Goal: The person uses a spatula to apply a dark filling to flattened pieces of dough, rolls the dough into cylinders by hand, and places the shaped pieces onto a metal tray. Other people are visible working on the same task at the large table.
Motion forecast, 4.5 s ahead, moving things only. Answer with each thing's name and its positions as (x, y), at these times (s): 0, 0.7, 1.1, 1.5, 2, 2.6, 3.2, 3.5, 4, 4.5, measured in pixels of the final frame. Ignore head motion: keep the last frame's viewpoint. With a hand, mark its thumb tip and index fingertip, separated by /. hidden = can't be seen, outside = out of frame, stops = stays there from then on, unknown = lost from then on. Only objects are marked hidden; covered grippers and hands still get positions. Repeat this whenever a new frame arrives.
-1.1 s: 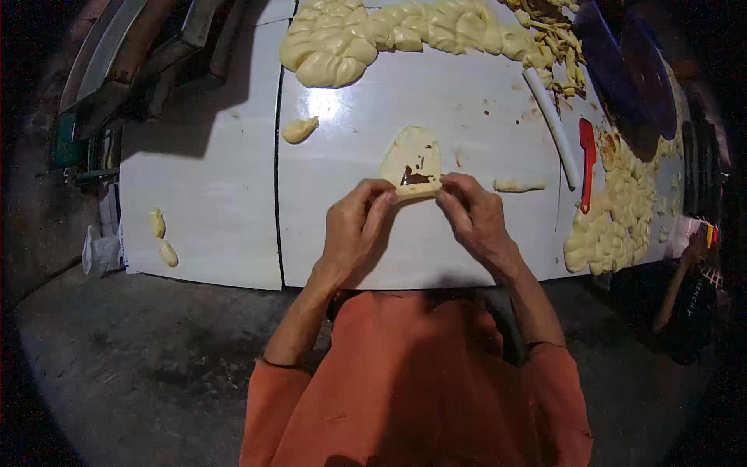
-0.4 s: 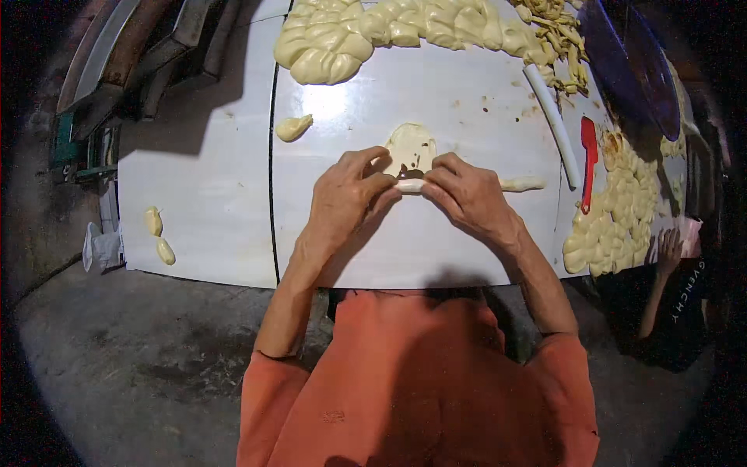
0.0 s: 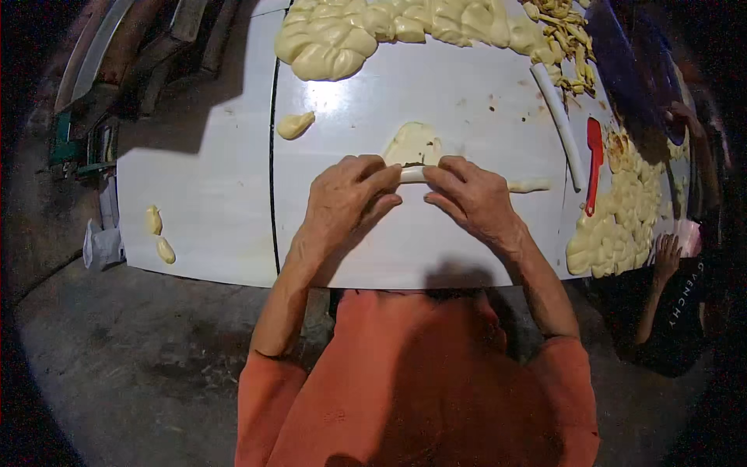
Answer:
dough piece with dark filling: (413, 158) (413, 152) (413, 147) (414, 143) (412, 138) (410, 127) (419, 120) (516, 158) (523, 171) (479, 148)
rolled dough cylinder: (528, 184) (528, 184) (528, 184) (528, 184) (528, 184) (528, 184) (528, 184) (528, 184) (543, 184) (498, 171)
left hand: (392, 192)/(394, 174) (400, 172)/(396, 160) (389, 171)/(392, 153) (386, 158)/(389, 138) (389, 159)/(396, 133) (395, 143)/(392, 121) (397, 130)/(398, 115) (493, 168)/(494, 156) (500, 185)/(499, 175) (453, 179)/(445, 160)
right hand: (434, 189)/(433, 169) (427, 171)/(428, 157) (438, 170)/(435, 150) (447, 147)/(445, 137) (437, 159)/(428, 138) (431, 144)/(425, 120) (446, 124)/(444, 116) (537, 162)/(531, 151) (536, 190)/(538, 170) (506, 154)/(499, 129)

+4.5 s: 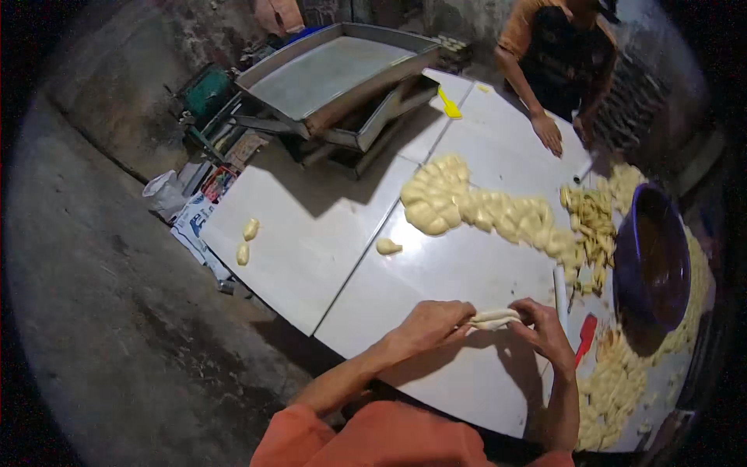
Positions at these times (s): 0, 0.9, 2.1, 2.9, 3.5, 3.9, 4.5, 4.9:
dough piece with dark filling: (494, 314) (338, 107) hidden hidden hidden hidden hidden hidden
rolled dough cylinder: (496, 323) (326, 102) hidden hidden hidden hidden hidden hidden
small dough lump: (251, 229) (251, 229) (251, 229) (258, 222) (452, 345) (452, 338) stops
white rolling pin: (561, 301) (561, 301) (561, 301) (561, 301) (561, 301) (561, 301) (560, 305) (449, 345)
left hand: (470, 326)/(470, 314) (326, 119)/(322, 111) (221, 279)/(218, 271) (259, 219)/(259, 213) (441, 347)/(458, 319) (435, 378)/(452, 343) (441, 389)/(450, 352) (435, 344)/(435, 313)
right hand: (510, 323)/(513, 307) (360, 99)/(353, 88) (333, 365)/(333, 324) (401, 360)/(433, 333) (451, 351)/(465, 332) (428, 371)/(454, 334) (554, 326)/(566, 314) (457, 353)/(467, 328)

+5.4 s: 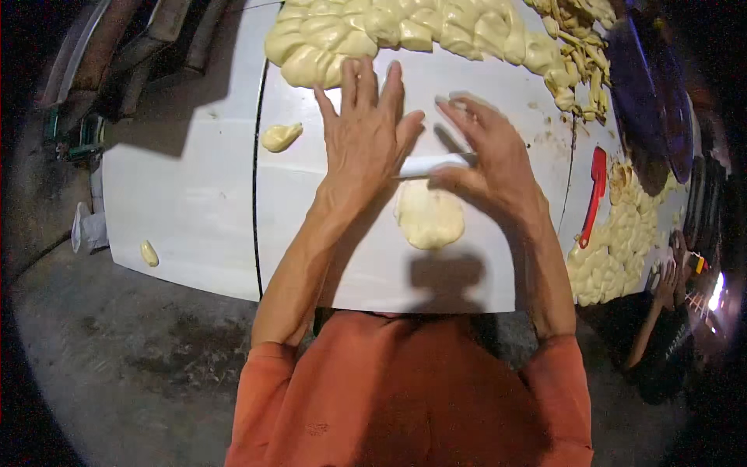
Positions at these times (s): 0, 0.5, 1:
white rolling pin: (430, 166) (433, 232) (435, 257)
left hand: (414, 115)/(391, 67) (419, 222)/(401, 175) (413, 262)/(403, 224)
right hand: (441, 157)/(448, 109) (448, 238)/(450, 194) (454, 263)/(450, 236)

